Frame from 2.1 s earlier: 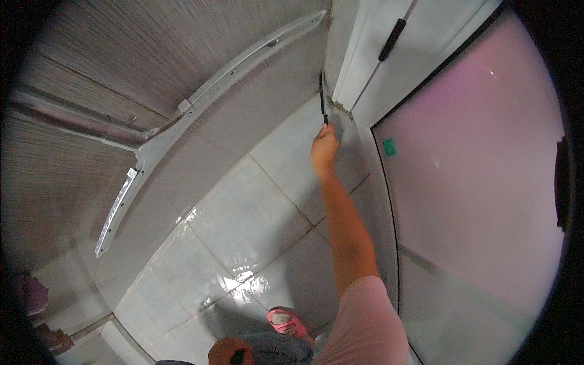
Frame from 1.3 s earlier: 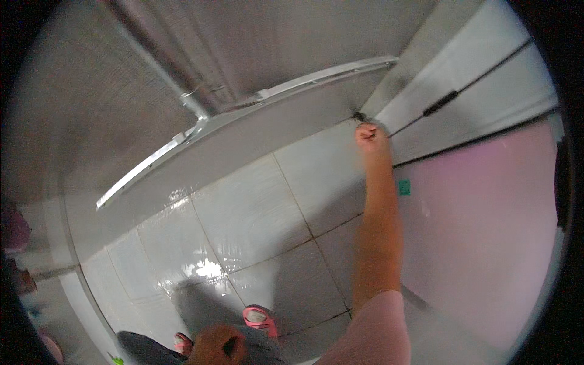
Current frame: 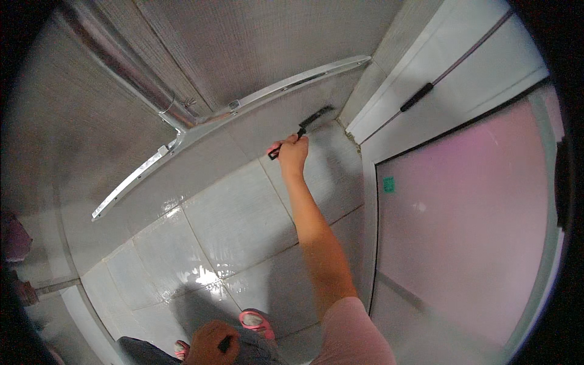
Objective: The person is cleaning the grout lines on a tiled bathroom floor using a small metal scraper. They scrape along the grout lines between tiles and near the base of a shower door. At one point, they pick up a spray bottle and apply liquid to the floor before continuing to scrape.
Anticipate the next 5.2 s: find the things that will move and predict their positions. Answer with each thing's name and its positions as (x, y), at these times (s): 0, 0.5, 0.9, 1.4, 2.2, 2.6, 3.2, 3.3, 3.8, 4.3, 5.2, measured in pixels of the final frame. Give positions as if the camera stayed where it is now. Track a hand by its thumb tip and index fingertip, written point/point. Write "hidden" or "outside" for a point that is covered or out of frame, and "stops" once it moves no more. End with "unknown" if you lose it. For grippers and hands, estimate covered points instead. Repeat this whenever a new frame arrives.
black narrow grout brush: (305, 126) (352, 139) (343, 154) (351, 164) (346, 157) (350, 166) (343, 174) (348, 176) (354, 173) (333, 232) (413, 297)
left hand: (234, 340)/(232, 332) (227, 346)/(225, 341) (222, 344)/(220, 341) (220, 347)/(218, 343) (218, 345)/(216, 341) (218, 347)/(217, 343) (216, 351)/(216, 348) (217, 353)/(215, 352) (219, 356)/(218, 355) outside/(232, 359) outside
right hand: (292, 132)/(290, 135) (345, 163)/(352, 157) (342, 167)/(346, 164) (348, 180)/(352, 180) (346, 172)/(348, 163) (348, 181)/(351, 170) (341, 197)/(347, 182) (340, 198)/(347, 183) (351, 189)/(356, 179) (335, 265)/(340, 252) (407, 321)/(412, 320)

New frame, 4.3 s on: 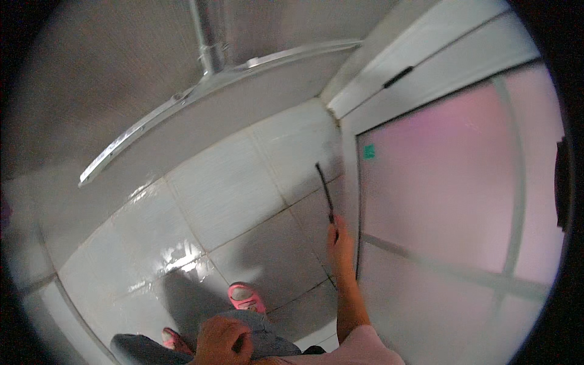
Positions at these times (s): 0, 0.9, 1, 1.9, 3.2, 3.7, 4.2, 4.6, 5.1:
black narrow grout brush: (328, 196) (406, 257) (424, 252) (426, 268) (328, 264) (323, 266) (323, 264) (326, 271) (299, 267)
white-framed frosted glass door: (461, 210) (461, 210) (461, 210) (461, 210) (461, 210) (461, 210) (461, 210) (502, 199) (495, 159)
long-handled yellow and green scrub broom: hidden hidden hidden hidden (474, 349) (447, 340) (445, 346) stops
left hand: (245, 340)/(243, 331) (273, 358)/(272, 352) (273, 359)/(272, 353) (276, 353)/(279, 349) (330, 258)/(337, 267) (325, 259)/(332, 268) (325, 258)/(329, 266) (328, 264)/(331, 275) (301, 260)/(306, 270)
right hand: (331, 228)/(335, 216) (403, 282)/(406, 281) (420, 280)/(423, 280) (429, 291)/(432, 291) (464, 340)/(463, 341) (462, 345)/(462, 345) (463, 364)/outside (476, 357)/(471, 355) (498, 315)/(496, 315)

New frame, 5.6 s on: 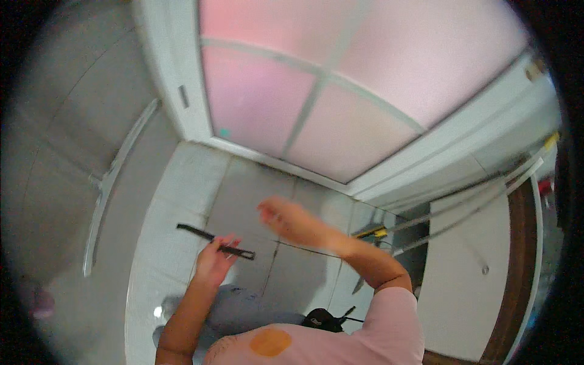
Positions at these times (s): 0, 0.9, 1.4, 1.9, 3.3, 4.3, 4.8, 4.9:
black narrow grout brush: (215, 240) (231, 157) (217, 151) (210, 150) (225, 181) (231, 202) (226, 199) (224, 201)
left hand: (217, 238)/(225, 240) (196, 319)/(199, 312) (194, 314)/(196, 309) (194, 303)/(195, 299) (207, 309)/(205, 309) (209, 312)/(207, 313) (213, 323)/(207, 318) (211, 326)/(205, 320)
right hand: (268, 219)/(263, 211) (241, 164)/(240, 159) (228, 161)/(226, 154) (221, 158)/(220, 152) (236, 188)/(233, 182) (235, 221)/(238, 219) (241, 202)/(242, 200) (235, 198)/(239, 197)

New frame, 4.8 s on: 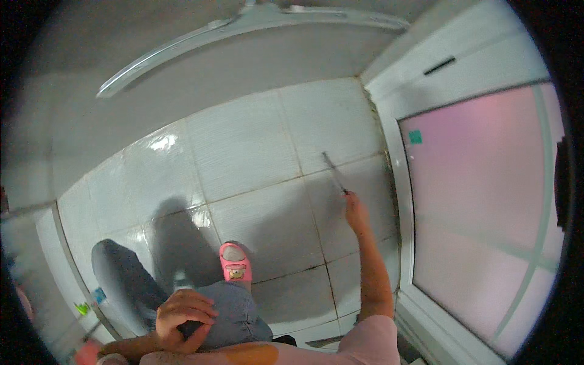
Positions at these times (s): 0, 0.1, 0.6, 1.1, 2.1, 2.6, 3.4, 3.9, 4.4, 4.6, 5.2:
black narrow grout brush: (337, 176) (334, 177) (249, 190) (224, 198) (119, 215) (88, 226) (61, 244) (63, 241) (64, 237) (73, 233) (138, 215)
spray bottle with green trigger: (93, 300) (93, 300) (93, 300) (93, 300) (93, 300) (93, 300) (93, 300) (93, 300) (93, 300) (93, 300) (104, 295)
left hand: (208, 325)/(210, 321) (202, 325)/(204, 323) (150, 316)/(145, 307) outside (104, 308)/(105, 309) outside/(130, 362) outside outside outside (106, 322)/(104, 327) (102, 291)/(100, 291)
right hand: (346, 198)/(347, 196) (348, 191)/(350, 191) (263, 187)/(274, 185) (236, 197)/(248, 194) (126, 224)/(131, 220) (98, 237)/(101, 237) (68, 248)/(71, 249) (70, 246)/(73, 246) (72, 244)/(75, 244) (82, 242)/(85, 242) (146, 234)/(152, 233)

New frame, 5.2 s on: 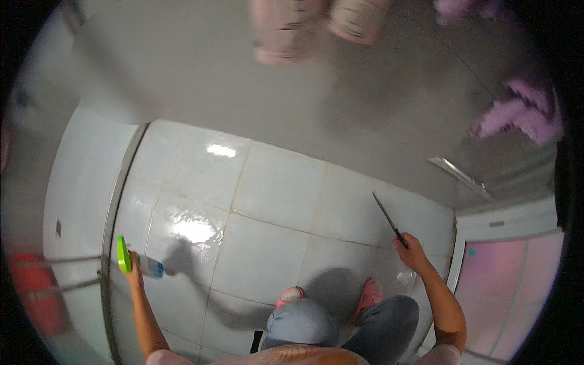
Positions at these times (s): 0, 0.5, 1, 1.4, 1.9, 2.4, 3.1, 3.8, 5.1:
black narrow grout brush: (391, 221) (362, 252) (375, 257) (384, 272) (393, 261) (392, 251) (391, 199) (388, 207) (406, 221)
spray bottle with green trigger: (140, 263) (263, 214) (326, 232) (379, 242) (396, 228) (392, 213) (369, 202) (373, 211) (370, 205)
left hand: (133, 253)/(128, 249) (267, 211)/(273, 195) (333, 231)/(342, 223) (390, 238)/(393, 230) (407, 229)/(410, 220) (402, 215)/(404, 208) (367, 205)/(366, 201) (371, 214)/(369, 211) (366, 208)/(366, 204)
right hand: (395, 242)/(396, 244) (361, 266)/(362, 268) (370, 271)/(365, 273) (380, 285)/(375, 285) (388, 274)/(383, 274) (389, 264)/(385, 264) (378, 200)/(376, 202) (373, 204)/(372, 204) (404, 227)/(400, 229)

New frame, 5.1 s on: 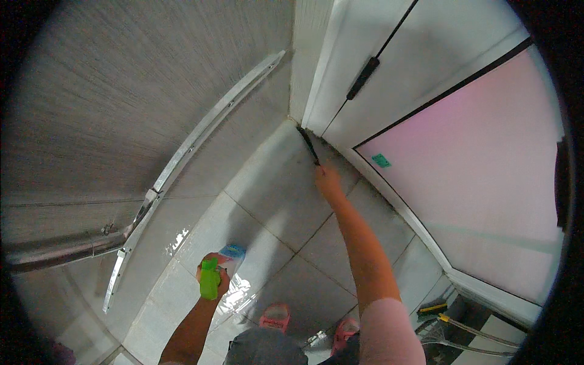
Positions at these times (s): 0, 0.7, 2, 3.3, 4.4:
black narrow grout brush: (311, 150) (285, 120) (288, 162) (346, 167) (394, 231)
spray bottle with green trigger: (220, 266) (221, 265) (213, 268) (277, 254) (328, 275)
left hand: (226, 266)/(221, 258) (229, 266)/(225, 258) (219, 266)/(214, 259) (286, 254)/(287, 230) (339, 277)/(346, 253)
right hand: (317, 164)/(319, 166) (286, 126)/(288, 135) (297, 183)/(300, 184) (356, 189)/(359, 193) (398, 248)/(398, 248)

